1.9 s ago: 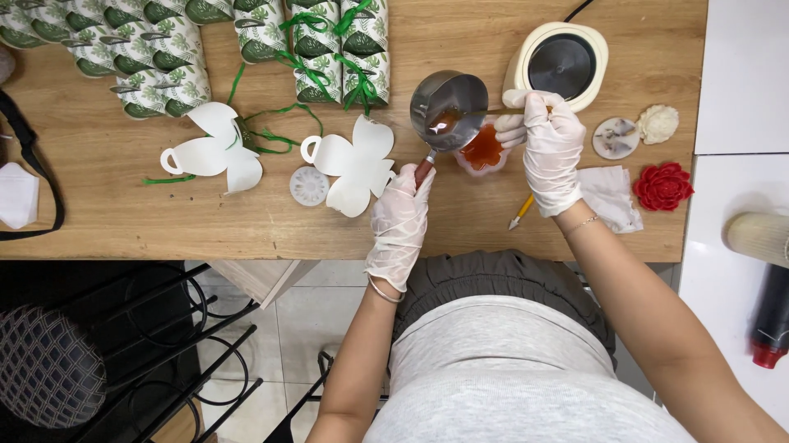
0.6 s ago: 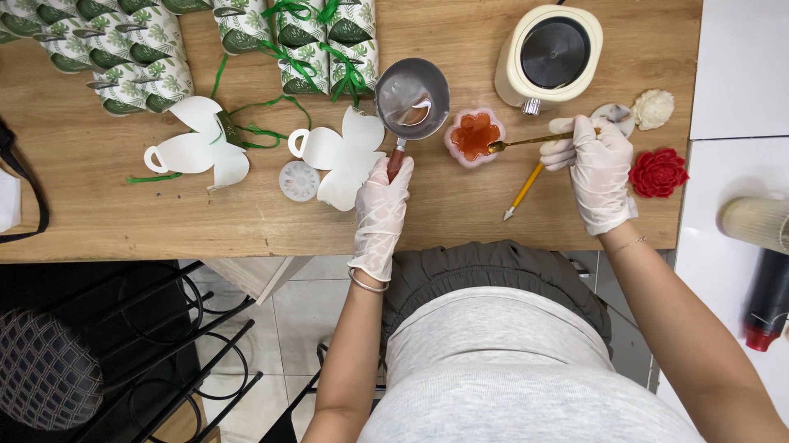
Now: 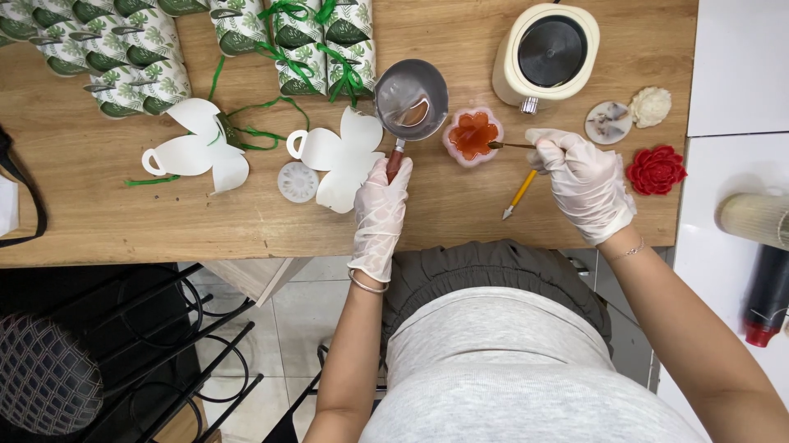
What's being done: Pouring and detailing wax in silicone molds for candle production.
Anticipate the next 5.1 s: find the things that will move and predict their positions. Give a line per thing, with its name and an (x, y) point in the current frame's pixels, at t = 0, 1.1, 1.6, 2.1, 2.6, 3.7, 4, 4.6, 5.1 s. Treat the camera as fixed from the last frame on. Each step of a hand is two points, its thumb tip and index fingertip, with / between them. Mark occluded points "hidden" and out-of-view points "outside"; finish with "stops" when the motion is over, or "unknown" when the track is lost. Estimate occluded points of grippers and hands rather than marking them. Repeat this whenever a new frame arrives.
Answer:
small metal saucepan with wooden handle: (411, 102) (545, 56) (546, 51) stops
long gold spoon: (533, 146) (626, 62) (617, 64) (620, 52) (622, 54) (584, 71) (602, 63) (553, 132) (536, 134)
left hand: (410, 163)/(400, 169) (518, 122)/(503, 129) (464, 132)/(437, 117) (437, 144)/(432, 143) (513, 99)/(503, 137) (510, 97)/(494, 126) (511, 96)/(493, 116) (495, 72)/(481, 84) (500, 71)/(481, 87)
right hand: (539, 144)/(533, 137) (712, 46)/(664, 52) (691, 45)/(648, 50) (681, 36)/(647, 39) (669, 42)/(642, 39) (654, 50)/(614, 62) (679, 44)/(637, 55) (611, 111)/(582, 123) (578, 119)/(551, 125)

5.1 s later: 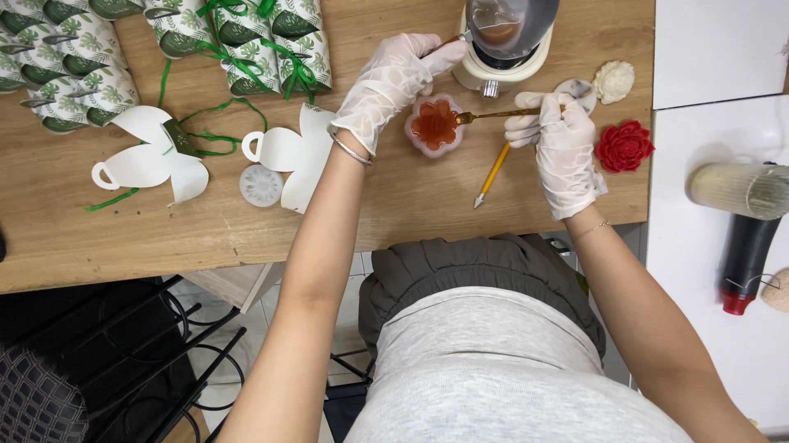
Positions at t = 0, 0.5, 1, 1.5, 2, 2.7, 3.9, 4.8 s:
small metal saucepan with wooden handle: (509, 20) (508, 20) (511, 23) (509, 11) (504, 10) (500, 6) (512, 14) (523, 12)
long gold spoon: (510, 113) (496, 112) (556, 38) (522, 49) (522, 49) (522, 49) (554, 35) (554, 48)
left hand: (465, 48)/(448, 67) (465, 51)/(448, 59) (467, 52)/(448, 61) (466, 52)/(451, 70) (462, 55)/(446, 73) (459, 58)/(448, 79) (478, 65)/(456, 80) (492, 70)/(464, 86)
right hand: (551, 95)/(525, 102) (508, 109)/(499, 104) (620, 23)/(586, 30) (526, 93)/(521, 92) (480, 89)/(472, 101) (525, 82)/(531, 73) (610, 11)/(579, 16) (608, 36)/(575, 35)

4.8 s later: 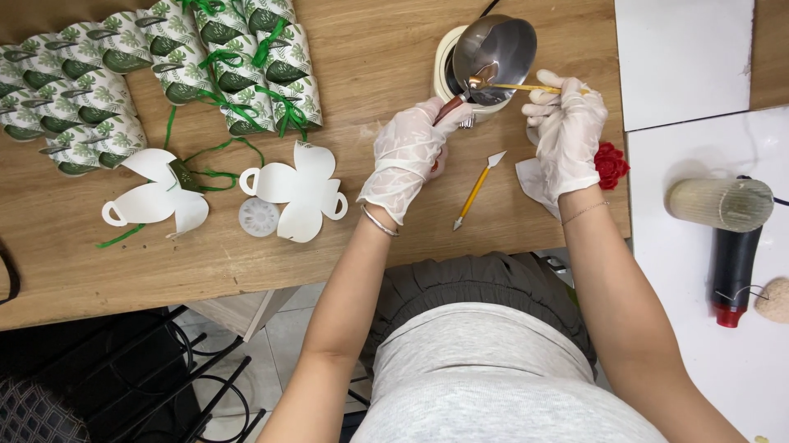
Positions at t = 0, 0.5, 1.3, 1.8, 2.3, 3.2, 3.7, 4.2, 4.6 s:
small metal saucepan with wooden handle: (493, 62) (479, 54) (479, 57) (480, 54) (479, 53) (495, 69) (498, 72) (485, 57) (486, 62)
long gold spoon: (528, 87) (533, 102) (479, 143) (475, 149) (535, 97) (547, 68) (542, 78) (546, 78) (516, 117)
left hand: (470, 111)/(447, 124) (443, 94)/(436, 107) (442, 95)/(436, 112) (444, 94)/(437, 113) (443, 93)/(436, 115) (462, 113)/(441, 123) (473, 120)/(448, 125) (454, 95)/(441, 122) (437, 81)/(424, 96)
right hand: (575, 75)/(546, 75) (589, 88)/(559, 89) (515, 124)/(492, 131) (526, 121)/(499, 133) (594, 76)/(547, 86) (603, 31)/(570, 53) (595, 52)/(566, 63) (605, 62)/(568, 66) (572, 96)/(541, 101)

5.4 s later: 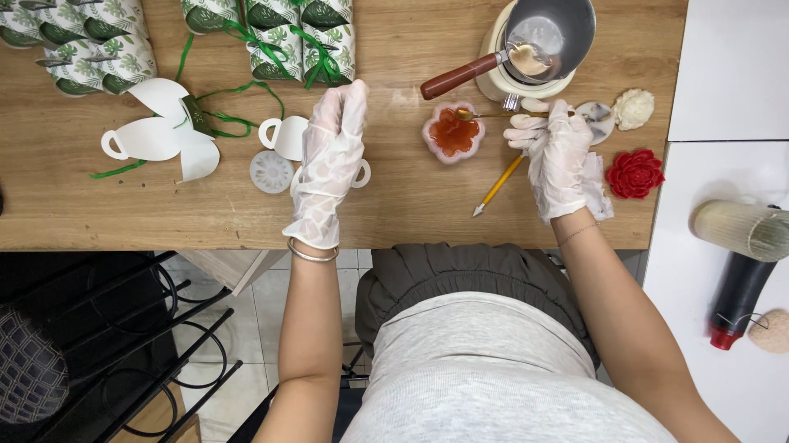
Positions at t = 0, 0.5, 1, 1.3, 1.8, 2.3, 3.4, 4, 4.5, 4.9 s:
small metal saucepan with wooden handle: (547, 41) (547, 41) (547, 41) (546, 37) (554, 53) (562, 58) (547, 41) stops
long gold spoon: (508, 114) (512, 115) (533, 121) (574, 105) (611, 61) (611, 74) (583, 90) (497, 120) (486, 124) (483, 130)
left hand: (361, 93)/(359, 97) (348, 107)/(350, 120) (427, 42)/(418, 70) (461, 24)/(471, 77) (500, 77)/(476, 108) (517, 91)/(488, 111) (415, 40)/(425, 39) (271, 129)/(305, 147) (265, 141)/(304, 138) (271, 141)/(310, 140)
right hand: (561, 101)/(530, 104) (568, 96)/(533, 103) (596, 108)/(553, 111) (654, 92)/(601, 95) (692, 42)/(646, 47) (673, 64)/(645, 66) (652, 81)/(622, 87) (538, 103)/(507, 108) (528, 103)/(499, 111) (527, 103)/(494, 115)

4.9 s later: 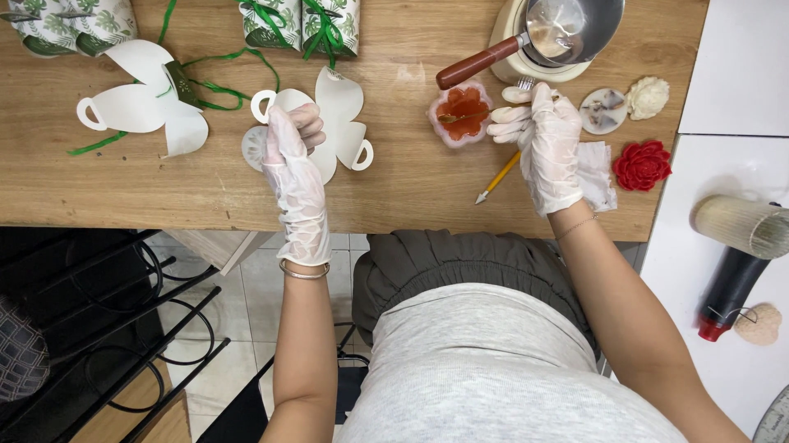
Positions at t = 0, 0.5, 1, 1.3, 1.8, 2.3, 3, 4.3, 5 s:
long gold spoon: (496, 112) (502, 117) (614, 55) (596, 36) stops
left hand: (273, 114)/(314, 115) (317, 111)/(333, 112) (337, 118)/(347, 117) (410, 135)/(401, 132) (472, 173)/(414, 104) (459, 150)/(420, 87) (460, 149)/(436, 99) (459, 155)/(445, 102) (459, 156)/(446, 104)
right hand: (549, 83)/(512, 95) (565, 88)/(523, 103) (710, 48)/(643, 56) (653, 25)/(620, 30) (548, 149)/(543, 143) (503, 129)/(502, 90) (494, 133)/(486, 99) (500, 148)/(487, 112) (499, 153)/(489, 119)

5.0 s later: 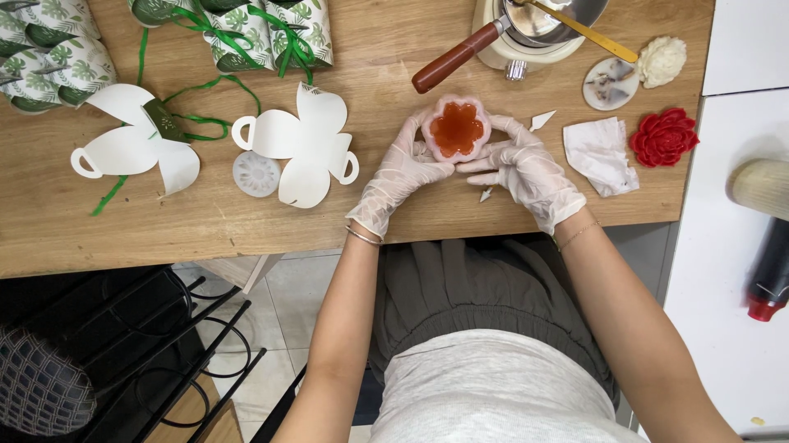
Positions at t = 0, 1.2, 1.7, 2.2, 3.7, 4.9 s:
yellow sculpting tool with white tips: (512, 156) (517, 127) (509, 110) (506, 102) (509, 108) (480, 96)
left hand: (451, 166)/(433, 109) (400, 147)/(400, 136) (397, 149)/(401, 142) (396, 150)/(400, 143) (396, 150)/(402, 145) (396, 143)/(394, 146)
right hand: (494, 159)/(481, 120) (522, 137)/(531, 128) (513, 116)/(518, 111) (509, 112)/(514, 107) (506, 114)/(514, 108) (484, 103)/(489, 91)

